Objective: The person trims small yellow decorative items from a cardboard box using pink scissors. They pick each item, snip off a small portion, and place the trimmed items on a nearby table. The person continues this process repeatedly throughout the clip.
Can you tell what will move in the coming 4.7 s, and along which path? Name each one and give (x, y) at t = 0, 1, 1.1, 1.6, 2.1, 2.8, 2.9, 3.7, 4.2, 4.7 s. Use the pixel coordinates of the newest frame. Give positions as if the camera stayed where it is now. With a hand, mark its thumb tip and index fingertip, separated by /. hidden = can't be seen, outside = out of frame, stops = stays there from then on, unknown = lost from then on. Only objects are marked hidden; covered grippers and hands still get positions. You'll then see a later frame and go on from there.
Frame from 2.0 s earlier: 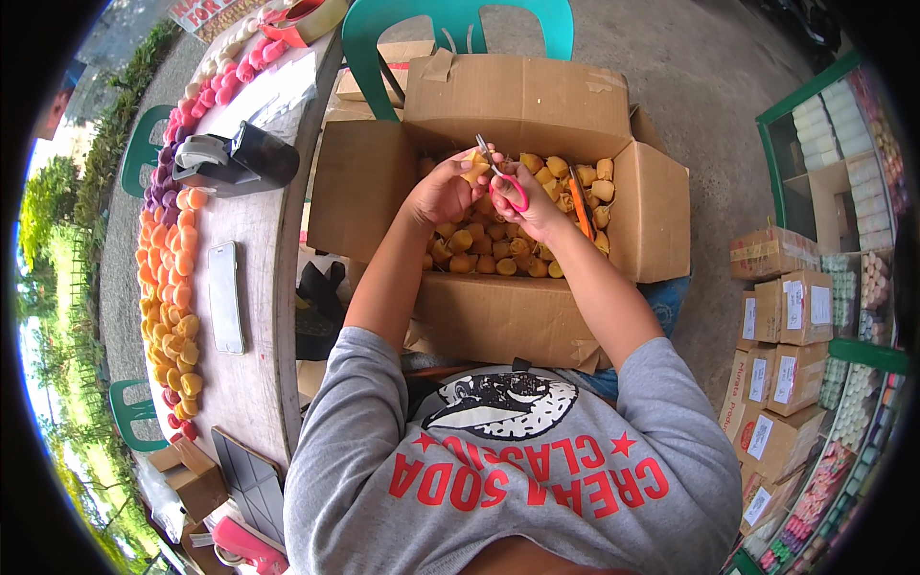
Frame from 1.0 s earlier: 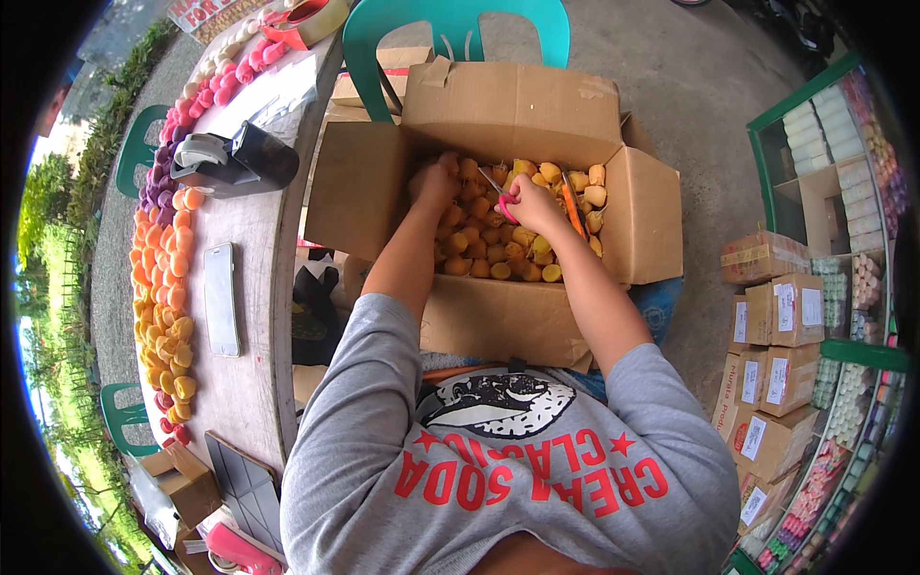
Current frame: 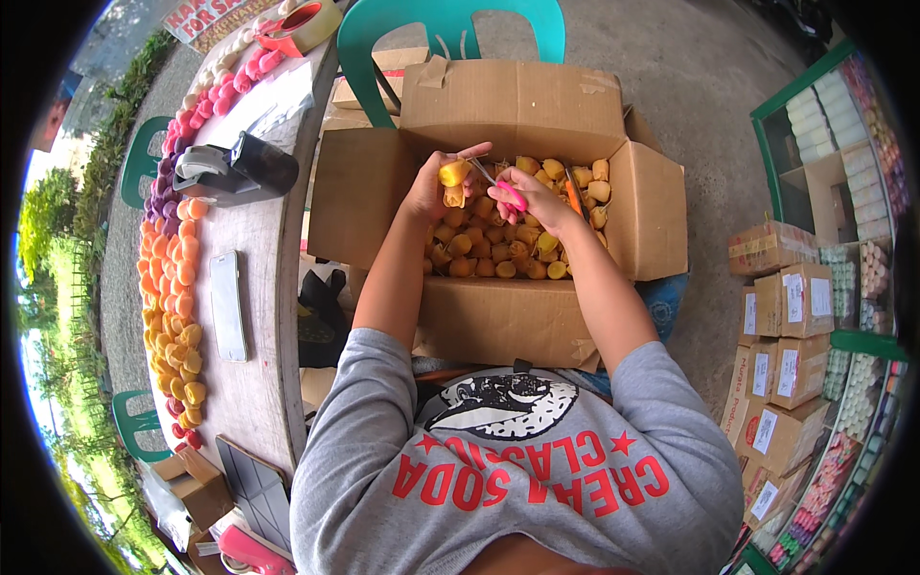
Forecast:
pink-handled scissors: (500, 187) (505, 174) (508, 174) (512, 178) (507, 173) (506, 173) (513, 178) (465, 185) (455, 174) (522, 164)
bunch of small yellow flower buds: (454, 181) (468, 173) (468, 173) (465, 172) (473, 179) (478, 183) (486, 198) hidden hidden (483, 178)
left hand: (451, 156)/(488, 148) (480, 166)/(484, 149) (478, 164)/(484, 147) (463, 159)/(481, 141) (471, 169)/(493, 160) (481, 170)/(502, 162) (495, 185)/(507, 179) (510, 255)/(498, 255) (512, 238)/(514, 240) (493, 160)/(500, 147)
right hand: (488, 190)/(496, 190) (495, 175)/(506, 176) (499, 172)/(508, 176) (507, 176)/(513, 186) (508, 167)/(499, 183) (499, 173)/(500, 182) (500, 180)/(513, 181) (466, 186)/(473, 172) (448, 174)/(460, 170) (528, 157)/(505, 166)

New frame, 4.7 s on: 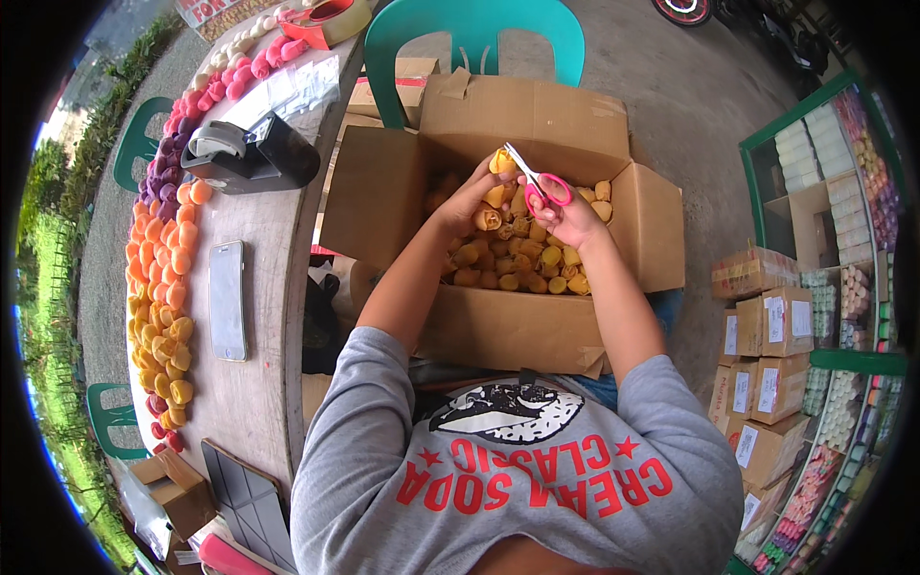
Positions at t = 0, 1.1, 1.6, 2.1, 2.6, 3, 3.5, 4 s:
pink-handled scissors: (536, 181) (530, 200) (531, 196) (529, 195) (529, 193) (534, 194) (503, 176) (505, 190)
left hand: (508, 174)/(513, 162) (498, 185)/(511, 166) (499, 183)/(509, 164) (491, 181)/(507, 177) (493, 184)/(507, 179) (523, 244)/(529, 216) (510, 269)/(513, 262) (519, 218)/(515, 210)
right hand: (543, 175)/(519, 182) (535, 192)/(520, 205) (531, 191)/(518, 203) (538, 186)/(517, 203) (533, 186)/(516, 201) (528, 201)/(536, 196) (502, 198)/(502, 192) (497, 196)/(501, 186)

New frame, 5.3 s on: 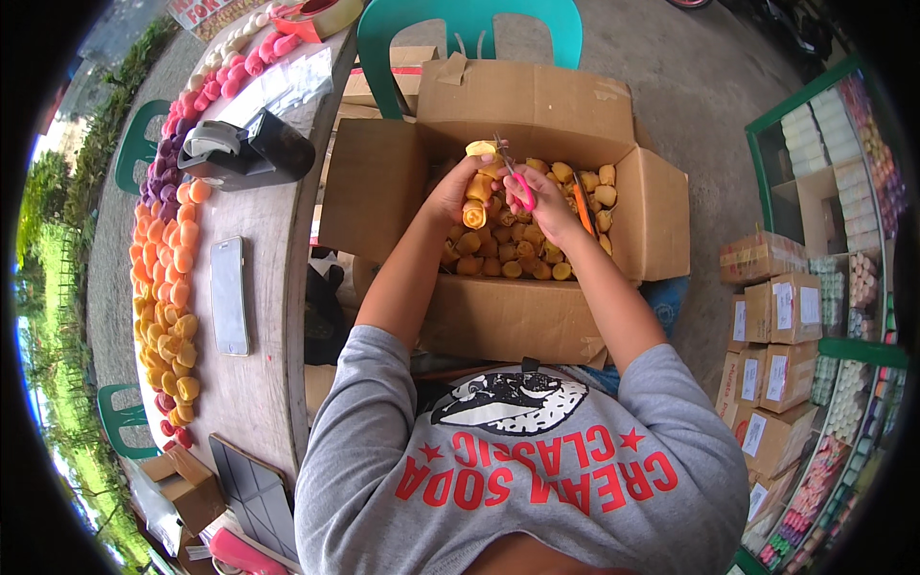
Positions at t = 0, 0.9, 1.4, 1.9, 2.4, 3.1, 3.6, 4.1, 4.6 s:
pink-handled scissors: (516, 180) (511, 179) (516, 178) (542, 232) (536, 217) (542, 213) (541, 213) (531, 204) (659, 168)
bunch of small yellow flower buds: (479, 187) (476, 188) (482, 192) (491, 190) (386, 192) (129, 329) (142, 309) stops
left hand: (491, 154)/(505, 149) (485, 157)/(504, 153) (496, 162)/(513, 160) (514, 191)/(502, 192) (430, 166)/(427, 164) (133, 318)/(129, 328) (131, 301)/(118, 303) (247, 233)/(195, 188) (371, 259)/(348, 249)
right hand: (508, 177)/(497, 176) (514, 173)/(501, 183) (513, 173)/(519, 172) (542, 231)/(544, 213) (535, 221)/(534, 209) (541, 216)/(538, 207) (539, 218)/(538, 207) (531, 211)/(531, 196) (637, 172)/(668, 162)

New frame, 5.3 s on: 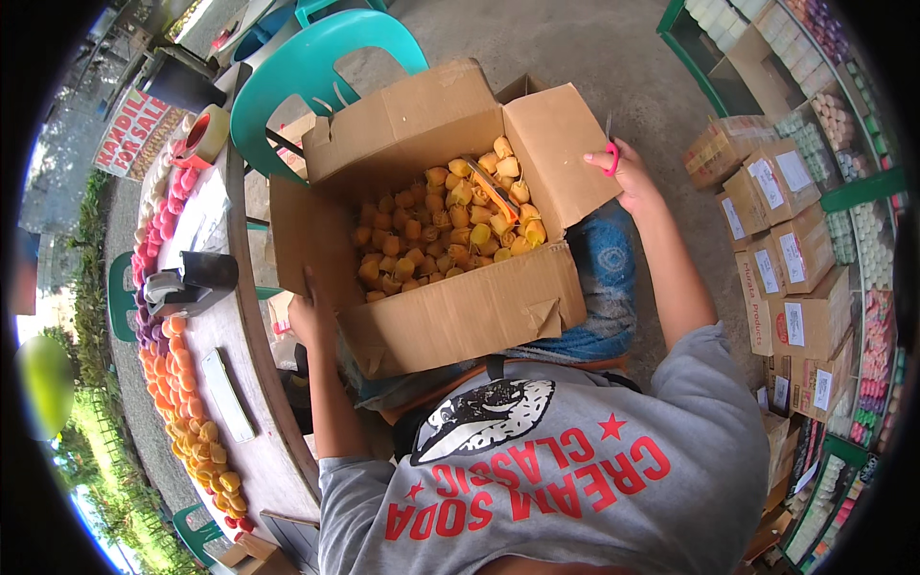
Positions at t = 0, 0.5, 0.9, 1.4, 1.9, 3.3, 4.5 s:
pink-handled scissors: (611, 152) (725, 123) (878, 291) (782, 371) (679, 369) hidden (613, 343)
large open cardboard box of yellow items: (438, 223) (482, 183) (694, 201) (701, 314) (628, 298) (615, 304) (611, 311)
left hand: (310, 269)/(310, 279) (212, 245)/(182, 232) (625, 77)/(600, 105) (671, 247)/(661, 250) (614, 240)/(605, 239) (395, 236)/(406, 239) (353, 447)/(341, 440)
right hand: (584, 155)/(588, 146) (700, 121)/(702, 102) (872, 270)/(876, 259) (779, 361)/(785, 358) (672, 367)/(680, 369) (642, 342)/(655, 339) (618, 337)/(613, 336)

